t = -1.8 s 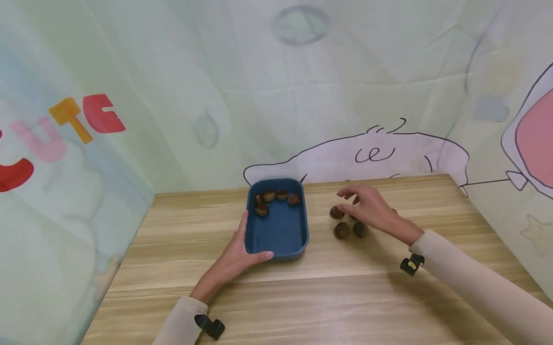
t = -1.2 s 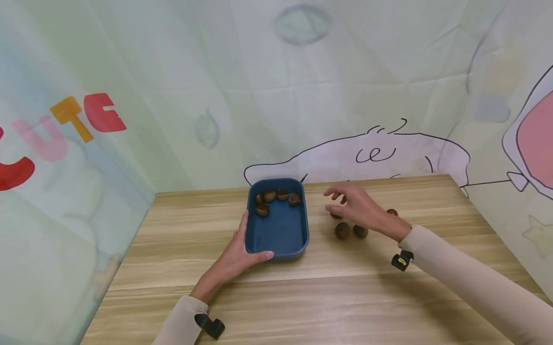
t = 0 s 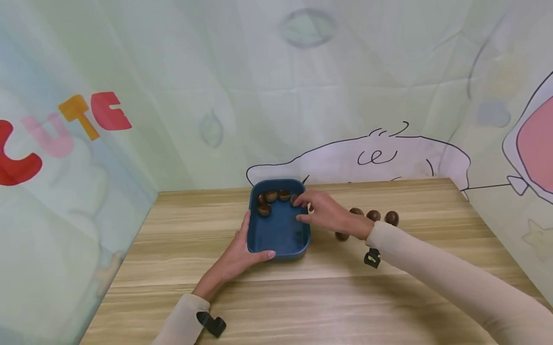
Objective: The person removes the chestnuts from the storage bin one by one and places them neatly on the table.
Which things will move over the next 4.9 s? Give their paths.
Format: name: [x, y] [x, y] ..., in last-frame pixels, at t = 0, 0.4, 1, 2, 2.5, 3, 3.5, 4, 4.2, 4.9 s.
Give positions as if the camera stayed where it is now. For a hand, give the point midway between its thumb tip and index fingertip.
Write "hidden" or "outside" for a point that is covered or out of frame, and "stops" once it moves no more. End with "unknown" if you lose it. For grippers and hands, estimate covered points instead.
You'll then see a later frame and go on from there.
brown chestnut: [264, 210] [264, 210] [264, 210] [264, 210] [264, 210] [263, 211] [262, 215] [268, 215] [273, 214] [292, 213]
right hand: [285, 211] [277, 214] [272, 215] [262, 213] [255, 214] [253, 214] [251, 218] [257, 216] [263, 216] [280, 213]

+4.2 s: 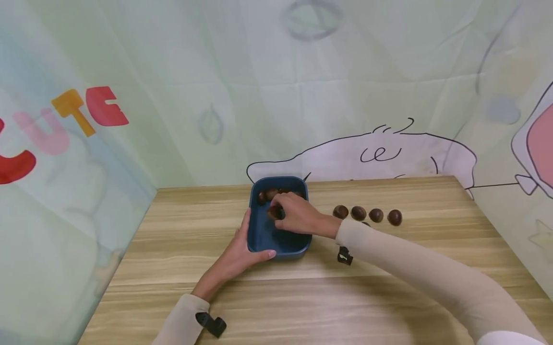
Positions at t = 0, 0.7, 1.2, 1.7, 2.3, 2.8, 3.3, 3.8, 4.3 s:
brown chestnut: [274, 213] [293, 212] [304, 209] [319, 206] [339, 207] [357, 210] [372, 215] [379, 222] [382, 229]
right hand: [263, 214] [281, 212] [292, 209] [307, 206] [326, 206] [344, 209] [358, 215] [366, 221] [370, 227]

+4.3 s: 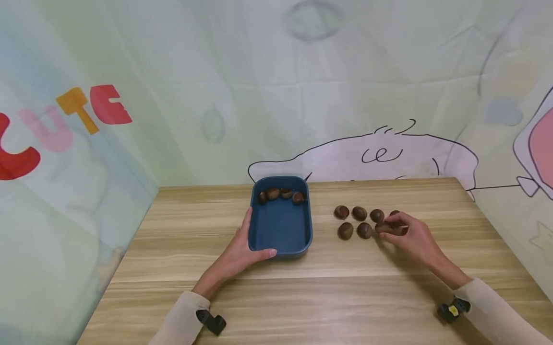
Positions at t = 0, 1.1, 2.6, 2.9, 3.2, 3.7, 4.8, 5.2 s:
right hand: [370, 228] [371, 232] [372, 223] [368, 221] [364, 216] [350, 205] [318, 198] [304, 198]

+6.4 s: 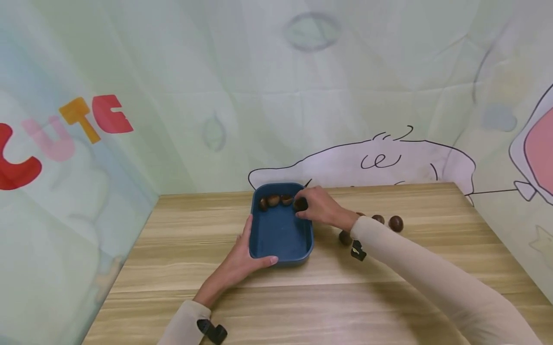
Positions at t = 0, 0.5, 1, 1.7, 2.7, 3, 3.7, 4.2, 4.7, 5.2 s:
brown chestnut: [300, 204] [297, 205] [297, 209] [296, 211] [312, 216] [323, 214] [342, 211] [356, 213] [370, 217] [383, 223]
right hand: [285, 207] [284, 207] [287, 211] [282, 213] [298, 218] [310, 214] [329, 213] [342, 213] [355, 218] [368, 224]

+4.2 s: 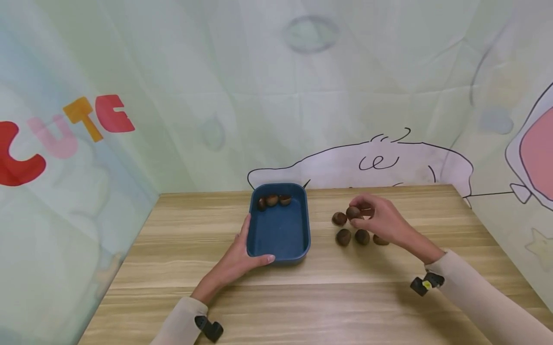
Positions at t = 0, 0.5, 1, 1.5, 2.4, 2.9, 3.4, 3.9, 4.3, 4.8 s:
brown chestnut: [353, 213] [366, 218] [380, 224] [391, 227] [400, 237] stops
right hand: [339, 213] [352, 218] [365, 224] [375, 227] [385, 235] [385, 238] [390, 224] [380, 214] [369, 207] [354, 203]

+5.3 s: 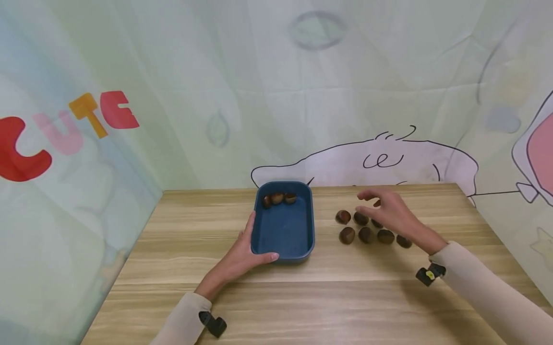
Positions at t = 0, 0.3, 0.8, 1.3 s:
right hand: [346, 201] [334, 202] [313, 199] [287, 199]

